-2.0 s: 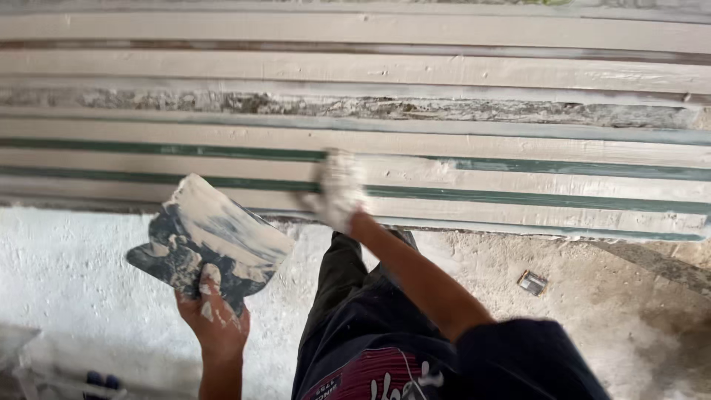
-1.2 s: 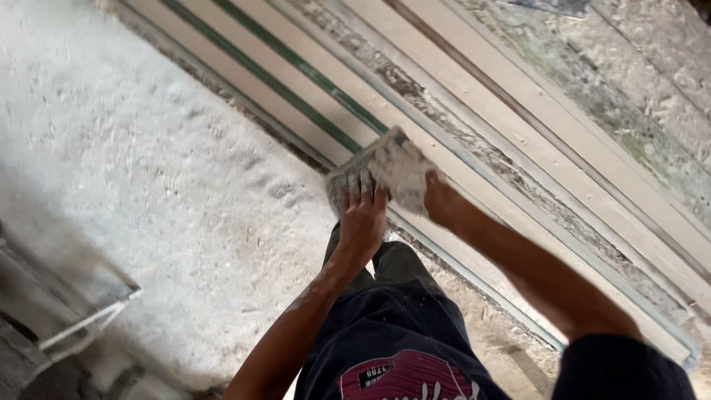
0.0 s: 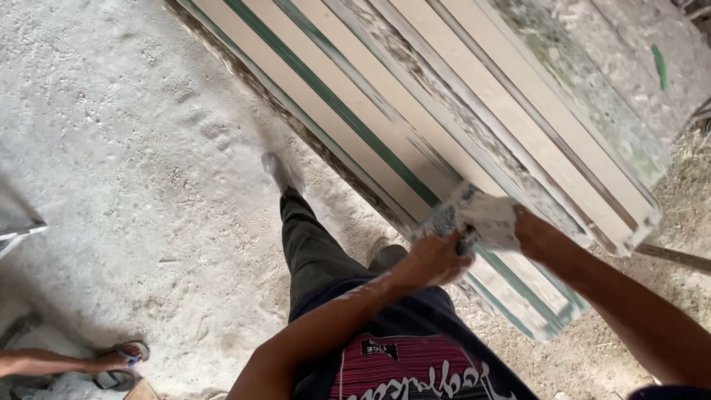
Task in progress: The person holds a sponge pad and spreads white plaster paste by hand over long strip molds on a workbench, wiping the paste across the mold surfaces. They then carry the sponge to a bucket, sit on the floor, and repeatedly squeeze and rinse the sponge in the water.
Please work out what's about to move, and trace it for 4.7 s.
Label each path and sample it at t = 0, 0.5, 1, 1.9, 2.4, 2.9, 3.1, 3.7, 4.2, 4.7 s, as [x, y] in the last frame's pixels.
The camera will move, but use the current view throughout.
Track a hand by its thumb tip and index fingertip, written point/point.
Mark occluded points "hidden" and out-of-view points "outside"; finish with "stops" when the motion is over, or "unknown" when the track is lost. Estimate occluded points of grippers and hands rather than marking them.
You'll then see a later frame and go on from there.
dark plaster scraper with a wavy edge: [447, 220] [432, 240] [133, 111] outside outside outside outside outside outside outside
left hand: [467, 263]/[466, 248] [401, 268]/[405, 249] [134, 151]/[113, 130] outside outside outside outside outside outside outside
right hand: [476, 231]/[474, 224] [516, 215]/[491, 200] [216, 123]/[224, 141] outside outside outside outside outside outside outside

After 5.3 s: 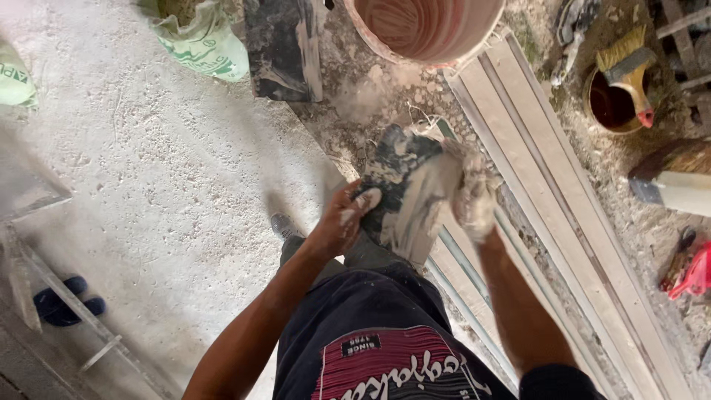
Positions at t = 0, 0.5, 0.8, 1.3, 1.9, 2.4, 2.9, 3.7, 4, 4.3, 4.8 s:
dark plaster scraper with a wavy edge: [409, 193] [338, 157] [307, 144] [411, 189] [402, 179] [439, 175] [387, 113] [412, 182] [423, 199] [410, 177] [412, 185]
left hand: [366, 196]/[373, 183] [310, 181]/[314, 169] [289, 171]/[292, 160] [407, 221]/[416, 199] [419, 222]/[419, 202] [445, 196]/[453, 177] [357, 145]/[363, 129] [416, 222]/[422, 200] [432, 237]/[433, 213] [429, 218]/[426, 192] [413, 125]/[417, 115]
right hand: [461, 186]/[464, 164] [420, 231]/[390, 208] [389, 176]/[416, 150] [429, 211]/[421, 173] [419, 195]/[406, 173] [467, 174]/[461, 145] [472, 181]/[438, 161] [436, 207]/[421, 175] [455, 213]/[435, 190] [434, 187]/[415, 167] [439, 182]/[415, 168]

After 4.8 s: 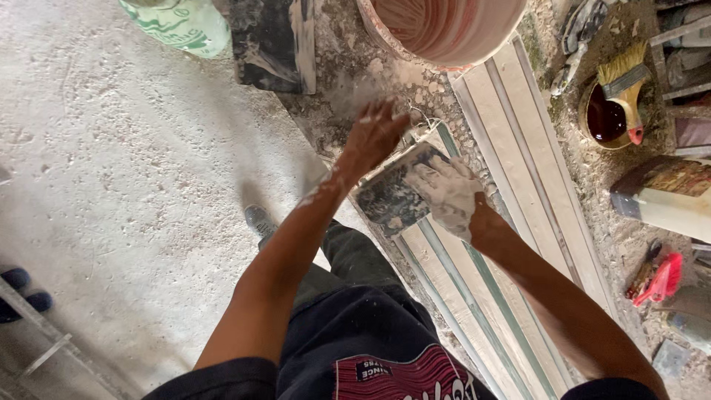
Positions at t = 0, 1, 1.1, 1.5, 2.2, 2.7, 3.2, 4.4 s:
dark plaster scraper with a wavy edge: [402, 190] [435, 190] [447, 205] [441, 199] [461, 237] [351, 206] [386, 184] [398, 198]
left hand: [408, 127]/[413, 117] [402, 127]/[408, 111] [399, 126]/[409, 109] [393, 125]/[409, 112] [389, 115]/[394, 103] [290, 188]/[308, 152] [280, 237]/[312, 231] [383, 135]/[381, 120]
right hand: [430, 188]/[406, 172] [470, 196]/[447, 178] [476, 200]/[453, 183] [473, 196]/[450, 185] [496, 247]/[485, 234] [375, 211]/[363, 210] [403, 205]/[403, 201] [412, 212]/[404, 198]

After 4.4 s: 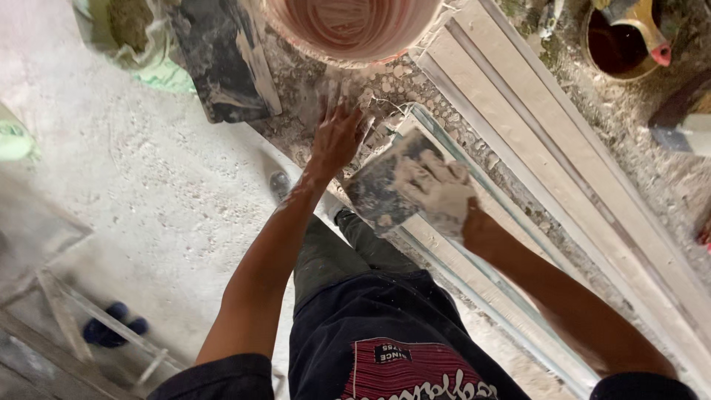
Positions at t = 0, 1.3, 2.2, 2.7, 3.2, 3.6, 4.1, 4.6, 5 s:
dark plaster scraper with a wavy edge: [397, 181] [439, 203] [420, 196] [399, 182] [402, 186] [472, 181] [490, 152] [450, 171] [488, 172]
left hand: [367, 121]/[362, 106] [376, 121]/[364, 90] [391, 140]/[385, 102] [377, 128]/[381, 100] [375, 128]/[373, 98] [374, 146]/[401, 126] [384, 223]/[415, 205] [391, 208]/[415, 185] [390, 190]/[389, 149]
right hand: [414, 192]/[402, 181] [459, 193]/[438, 187] [440, 211]/[420, 186] [417, 203]/[401, 176] [438, 172]/[410, 162] [493, 198]/[471, 188] [501, 168]/[501, 164] [484, 193]/[477, 180] [505, 183]/[499, 177]

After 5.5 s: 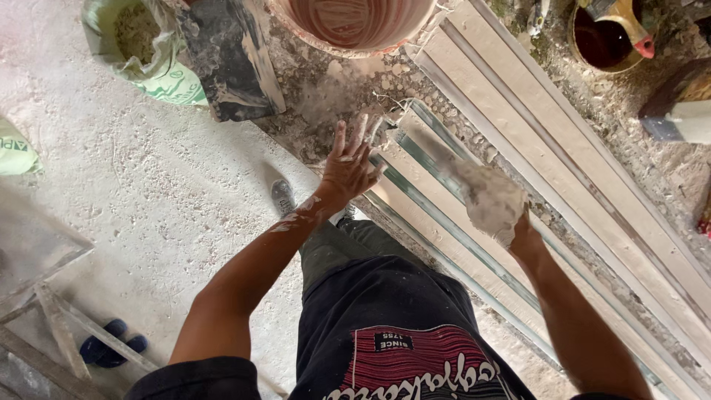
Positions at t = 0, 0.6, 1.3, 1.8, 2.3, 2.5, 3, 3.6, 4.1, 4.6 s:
dark plaster scraper with a wavy edge: [447, 159] [422, 198] [396, 177] [396, 174] [479, 207] [387, 201] [271, 166] [256, 116] [127, 35] [190, 180]
left hand: [384, 163]/[365, 135] [367, 123]/[362, 99] [370, 116]/[364, 98] [371, 117]/[364, 95] [338, 105]/[327, 81] [301, 156]/[301, 124] [245, 196]/[261, 170] [126, 81]/[185, 87] [64, 2]/[122, 19] [221, 107]/[229, 98]
right hand: [465, 184]/[463, 180] [460, 147]/[427, 159] [446, 141]/[418, 151] [425, 181]/[410, 164] [492, 239]/[483, 226] [409, 217]/[397, 215] [295, 206]/[292, 186] [239, 145]/[239, 154] [148, 71]/[156, 46] [153, 184]/[164, 180]

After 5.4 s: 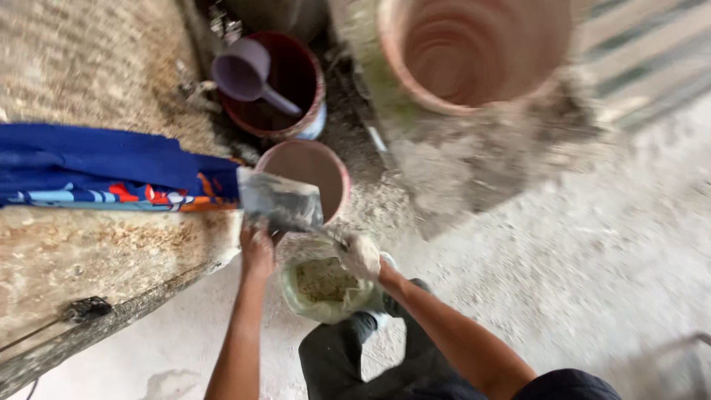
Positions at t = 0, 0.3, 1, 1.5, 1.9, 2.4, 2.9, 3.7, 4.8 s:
dark plaster scraper with a wavy edge: [322, 232] [294, 195] [293, 151] [298, 160] [298, 150] [278, 158] [302, 154] [301, 155] [293, 154]
dark rectangular plaster scraper: [279, 201] [289, 184] [285, 178] [278, 177] [282, 179] [290, 187] [287, 183] hidden [283, 170]
left hand: [265, 219]/[261, 207] [286, 196]/[284, 190] [298, 179]/[288, 167] [289, 177]/[283, 168] [287, 178]/[285, 172] [297, 180]/[279, 162] [289, 179]/[269, 162] [294, 177]/[285, 154] [294, 178]/[284, 158]
right hand: [337, 243]/[334, 244] [315, 205]/[306, 195] [299, 168]/[306, 166] [306, 171]/[307, 163] [304, 164]/[308, 156] [293, 168]/[291, 159] [306, 166]/[312, 161] [310, 169]/[318, 164] [297, 170]/[302, 166]

